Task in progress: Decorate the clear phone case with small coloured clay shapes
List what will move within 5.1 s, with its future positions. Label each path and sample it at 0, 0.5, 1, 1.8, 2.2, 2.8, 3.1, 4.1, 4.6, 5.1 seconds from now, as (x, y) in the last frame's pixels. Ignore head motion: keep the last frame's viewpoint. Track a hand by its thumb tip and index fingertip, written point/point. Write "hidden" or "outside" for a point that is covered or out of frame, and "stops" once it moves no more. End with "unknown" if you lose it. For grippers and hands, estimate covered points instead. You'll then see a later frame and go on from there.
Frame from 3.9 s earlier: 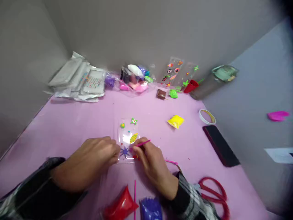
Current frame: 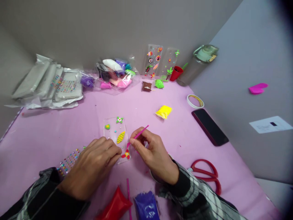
pink sculpting tool: (137, 136) (138, 135) (133, 152) (124, 168) (120, 168) (120, 167) (119, 168) (132, 155) (121, 166) (120, 165)
left hand: (118, 153)/(119, 159) (115, 148)/(117, 152) (100, 135)/(98, 139) (100, 157)/(92, 160) (102, 163)/(96, 164) (104, 162)/(101, 163) (104, 163)/(101, 163) (98, 160)/(99, 165) (104, 163)/(102, 164) (104, 163)/(102, 164)
right hand: (131, 140)/(131, 142) (130, 138)/(132, 141) (121, 153)/(119, 161) (117, 165)/(114, 172) (113, 165)/(110, 172) (114, 164)/(112, 172) (113, 165)/(112, 173) (121, 156)/(124, 161) (114, 165)/(114, 171) (115, 164)/(114, 170)

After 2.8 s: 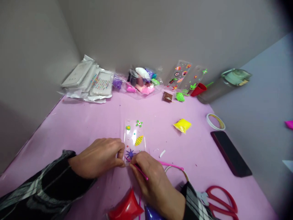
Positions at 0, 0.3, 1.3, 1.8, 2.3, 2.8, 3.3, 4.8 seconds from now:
pink sculpting tool: (140, 170) (139, 170) (155, 161) (140, 168) (139, 168) (141, 168) (174, 164) (153, 153)
left hand: (122, 160)/(120, 160) (121, 160)/(119, 160) (118, 157)/(117, 161) (122, 161)/(120, 161) (121, 161)/(120, 161) (121, 161)/(119, 162) (121, 159)/(121, 163) (119, 169)/(118, 170)
right hand: (134, 165)/(131, 172) (133, 166)/(132, 173) (144, 159)/(146, 165) (134, 165)/(134, 172) (134, 165)/(133, 171) (135, 167)/(137, 174) (163, 162)/(165, 166) (145, 151)/(146, 159)

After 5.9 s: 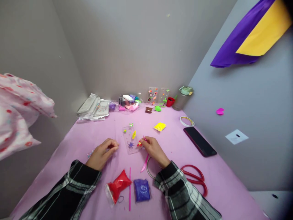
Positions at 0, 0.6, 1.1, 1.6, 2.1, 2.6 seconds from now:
left hand: (119, 147)/(117, 149) (113, 145)/(116, 139) (116, 144)/(117, 138) (115, 144)/(112, 141) (114, 144)/(117, 136) (110, 142)/(113, 141)
right hand: (140, 140)/(141, 146) (140, 140)/(137, 145) (139, 141)/(137, 143) (140, 140)/(138, 145) (140, 139)/(139, 144) (146, 137)/(142, 143)

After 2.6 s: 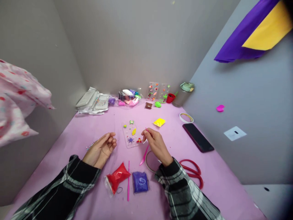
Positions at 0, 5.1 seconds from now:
pink sculpting tool: (146, 131) (154, 138)
right hand: (145, 131)/(142, 137) (159, 126)/(164, 116)

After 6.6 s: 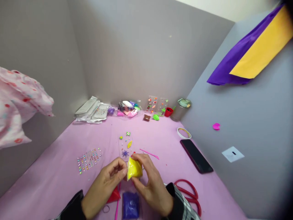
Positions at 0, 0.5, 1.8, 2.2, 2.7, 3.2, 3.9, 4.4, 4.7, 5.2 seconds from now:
bag of yellow clay: (134, 169) (132, 168) (159, 134) stops
bag of green clay: (156, 117) (156, 117) (155, 117) (152, 124) (138, 175) (136, 173) (135, 182) (133, 185) (132, 173) (135, 181)
left hand: (130, 167)/(125, 176) (128, 165)/(125, 175) (132, 172)/(126, 178) (123, 164)/(122, 168) (132, 172)/(130, 183) (138, 188)/(127, 189) (133, 180)/(129, 191) (133, 183)/(128, 190) (132, 182)/(127, 192) (133, 186)/(127, 198)
right hand: (134, 179)/(131, 158) (129, 177)/(130, 157) (151, 118)/(153, 115) (152, 121)/(152, 124) (140, 170)/(132, 167) (133, 182)/(140, 187) (135, 180)/(137, 188) (132, 182)/(136, 190) (131, 183)/(135, 192) (133, 189)/(139, 198)

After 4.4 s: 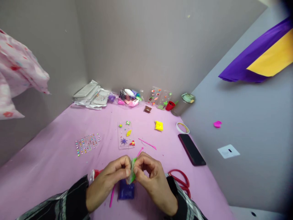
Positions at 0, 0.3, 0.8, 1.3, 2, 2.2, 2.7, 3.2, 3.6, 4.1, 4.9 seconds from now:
bag of green clay: (132, 170) (132, 159) (135, 167) (136, 158) (138, 158) (137, 159) (136, 162) (135, 162) (139, 161) (141, 160) (139, 163)
left hand: (132, 169)/(127, 175) (131, 168)/(125, 176) (133, 172)/(126, 182) (127, 165)/(127, 171) (126, 161)/(132, 164) (126, 161)/(130, 163) (127, 160)/(129, 161) (125, 157)/(127, 160) (121, 147)/(121, 155) (124, 147)/(122, 157) (125, 148)/(122, 160)
right hand: (131, 167)/(135, 175) (130, 169)/(133, 177) (132, 174)/(138, 183) (134, 168)/(137, 177) (133, 169)/(134, 179) (135, 166)/(135, 174) (129, 171)/(131, 149) (130, 171)/(131, 149) (131, 169)/(136, 144) (132, 167)/(138, 151) (137, 157)/(135, 160)

